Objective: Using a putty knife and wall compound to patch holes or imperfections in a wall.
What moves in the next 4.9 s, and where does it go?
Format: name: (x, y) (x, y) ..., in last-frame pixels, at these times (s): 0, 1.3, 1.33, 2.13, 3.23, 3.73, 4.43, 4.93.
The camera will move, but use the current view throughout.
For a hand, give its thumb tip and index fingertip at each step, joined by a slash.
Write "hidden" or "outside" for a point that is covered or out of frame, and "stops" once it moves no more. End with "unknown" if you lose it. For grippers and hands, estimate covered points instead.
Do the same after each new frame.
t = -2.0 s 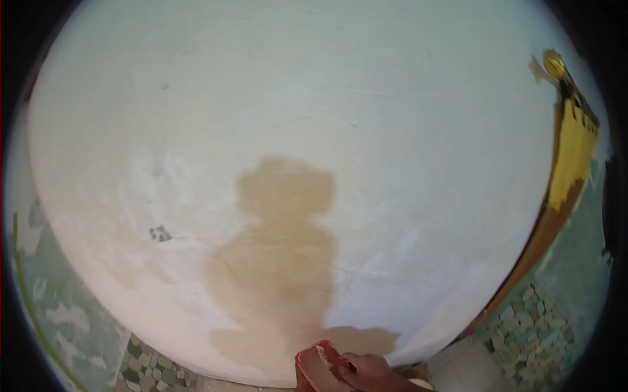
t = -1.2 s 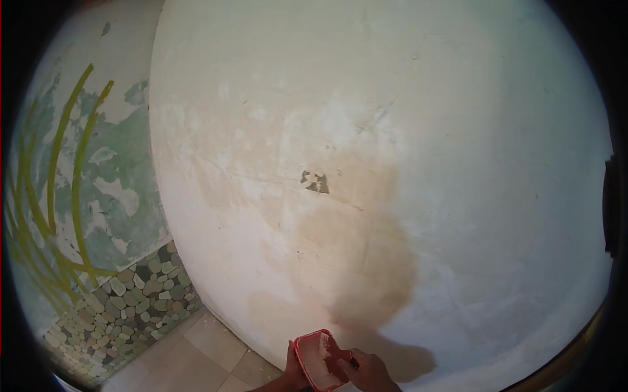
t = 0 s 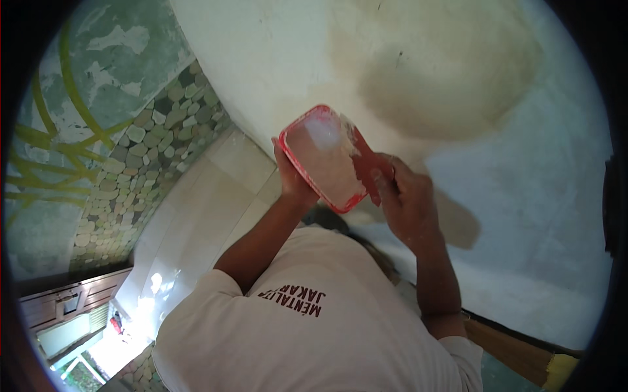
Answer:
red plastic tub of wall compound: (323, 159) (320, 169) (321, 171) (339, 179) (356, 206) (354, 196) (345, 181) (339, 184)
red plastic putty knife: (366, 163) (376, 174) (379, 176) (377, 204) (383, 202) (391, 199) (375, 192) (375, 181)
left hand: (275, 140)/(318, 127) (280, 150)/(322, 138) (281, 151)/(322, 138) (308, 155)/(347, 152) (349, 176)/(366, 172) (319, 165)/(357, 162) (305, 157)/(343, 150) (318, 159)/(348, 154)
right hand: (379, 173)/(376, 161) (395, 188)/(389, 181) (398, 190)/(393, 182) (389, 222)/(385, 208) (393, 228)/(399, 211) (404, 218)/(405, 212) (380, 198)/(373, 195) (390, 198)/(389, 190)

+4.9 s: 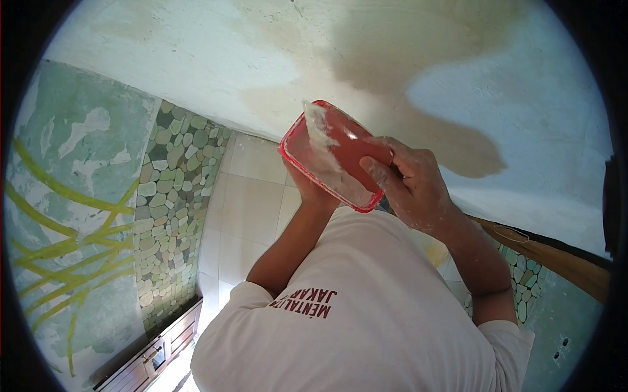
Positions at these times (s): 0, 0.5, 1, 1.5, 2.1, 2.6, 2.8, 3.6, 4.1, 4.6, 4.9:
red plastic tub of wall compound: (322, 160) (340, 159) (369, 157) (402, 168) (431, 181) (438, 184) (439, 192) (474, 231) (479, 223) (476, 223) (484, 228)
red plastic putty knife: (345, 148) (358, 147) (412, 149) (442, 185) (462, 213) (469, 229) (476, 243) (480, 256) (499, 254) (494, 250) (501, 257)
left hand: (287, 146)/(318, 124) (308, 143)/(331, 124) (359, 144)/(361, 121) (404, 158)/(398, 130) (412, 134)/(454, 147) (432, 149)/(467, 166) (434, 150)/(466, 172) (484, 211)/(490, 222) (491, 202)/(498, 217) (485, 197)/(498, 212) (497, 206)/(512, 212)
right hand: (370, 160)/(367, 151) (382, 170)/(382, 153) (430, 188)/(430, 165) (451, 216)/(453, 197) (463, 234)/(462, 219) (468, 251)/(468, 237) (476, 265)/(476, 253) (471, 267)/(477, 259) (488, 266)/(489, 261) (487, 262)/(491, 254) (497, 273)/(501, 262)

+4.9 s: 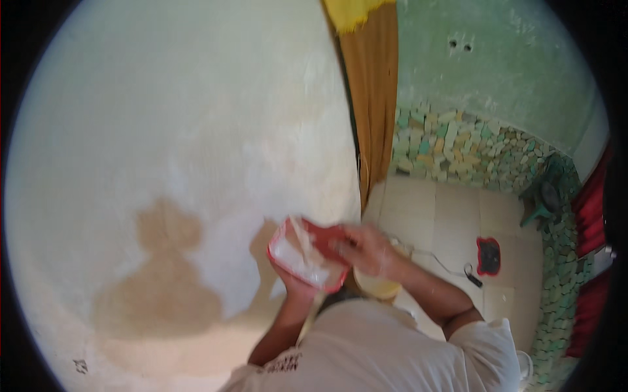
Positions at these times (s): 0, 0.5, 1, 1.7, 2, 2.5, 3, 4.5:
red plastic tub of wall compound: (302, 258) (302, 251) (297, 245) (299, 252) (292, 246) (302, 246) (299, 239) (306, 212)
red plastic putty knife: (321, 242) (328, 244) (328, 241) (329, 236) (321, 242) (335, 227) (332, 232) (334, 203)
left hand: (279, 251)/(292, 224) (272, 242)/(295, 219) (265, 242)/(289, 218) (262, 254)/(286, 227) (261, 250)/(283, 224) (266, 249)/(288, 223) (266, 242)/(290, 217) (277, 210)/(304, 189)
right hand: (337, 244)/(329, 239) (344, 244)/(337, 240) (341, 243)/(334, 240) (345, 241)/(339, 234) (339, 243)/(332, 238) (354, 221)/(348, 219) (348, 232)/(342, 229) (349, 206)/(343, 200)

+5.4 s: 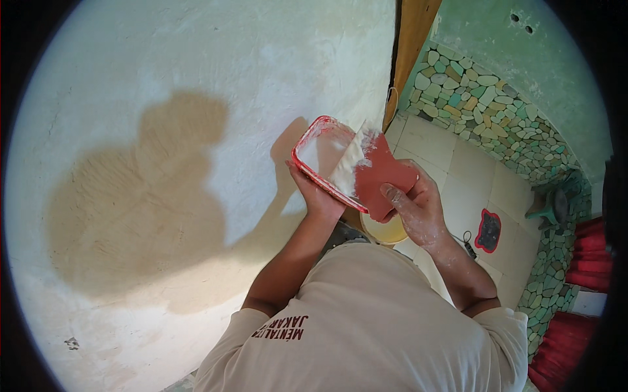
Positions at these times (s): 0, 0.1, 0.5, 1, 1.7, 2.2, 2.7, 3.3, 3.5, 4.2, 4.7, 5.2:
red plastic tub of wall compound: (327, 160) (323, 160) (337, 167) (339, 179) (332, 180) (333, 181) (332, 180) (329, 181) (329, 180) (327, 183) stops
red plastic putty knife: (372, 172) (372, 174) (388, 146) outside hidden hidden hidden hidden hidden hidden hidden hidden
left hand: (286, 158)/(317, 133) (285, 160)/(317, 134) (292, 152)/(327, 129) (315, 166)/(336, 151) (300, 171)/(325, 155) (298, 170)/(327, 154) (300, 167)/(331, 153) (296, 171)/(326, 155) (297, 170)/(329, 154) (299, 173)/(325, 156) (302, 177)/(325, 158) (298, 178)/(318, 161)
right hand: (386, 184)/(386, 167) (386, 185)/(384, 171) (410, 157)/(402, 150) outside unknown

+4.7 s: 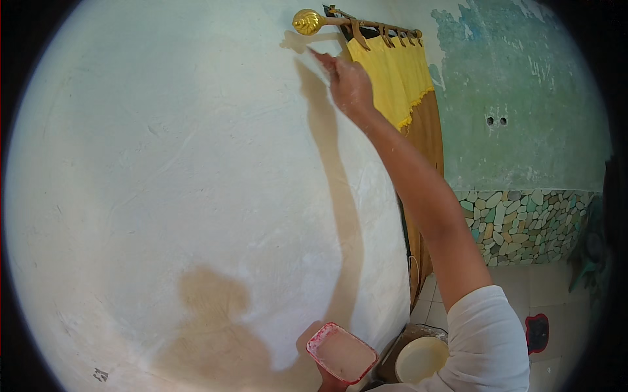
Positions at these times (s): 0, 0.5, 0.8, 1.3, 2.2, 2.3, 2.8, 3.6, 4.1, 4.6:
red plastic putty knife: (324, 60) (307, 88) (354, 61) (322, 75) (353, 67) (354, 69) (355, 64) (343, 72) (340, 89) (312, 65)
right hand: (331, 71)/(324, 66) (326, 93)/(317, 85) (352, 70)/(357, 70) (336, 82)/(335, 79) (352, 71)/(355, 71) (352, 72)/(356, 73) (359, 61)/(364, 63) (348, 82)/(348, 81) (346, 90)/(344, 86) (313, 65)/(317, 73)

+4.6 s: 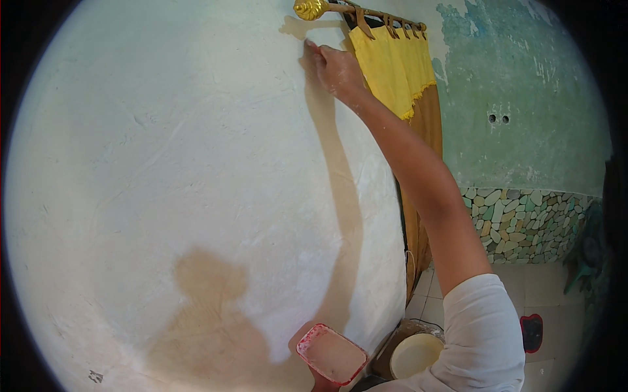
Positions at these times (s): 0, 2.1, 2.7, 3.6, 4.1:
red plastic tub of wall compound: (332, 354) (331, 342) (325, 346) (323, 352) (333, 367)
red plastic putty knife: (315, 50) (341, 157) (341, 249) (343, 276) (362, 288)
left hand: (308, 351)/(332, 339) (293, 358)/(312, 331) (292, 361)/(304, 335) (294, 360)/(304, 340) (308, 371)/(318, 352)
right hand: (317, 51)/(320, 59) (357, 158)/(354, 149) (355, 232)/(344, 227) (351, 261)/(343, 260) (372, 273)/(363, 271)

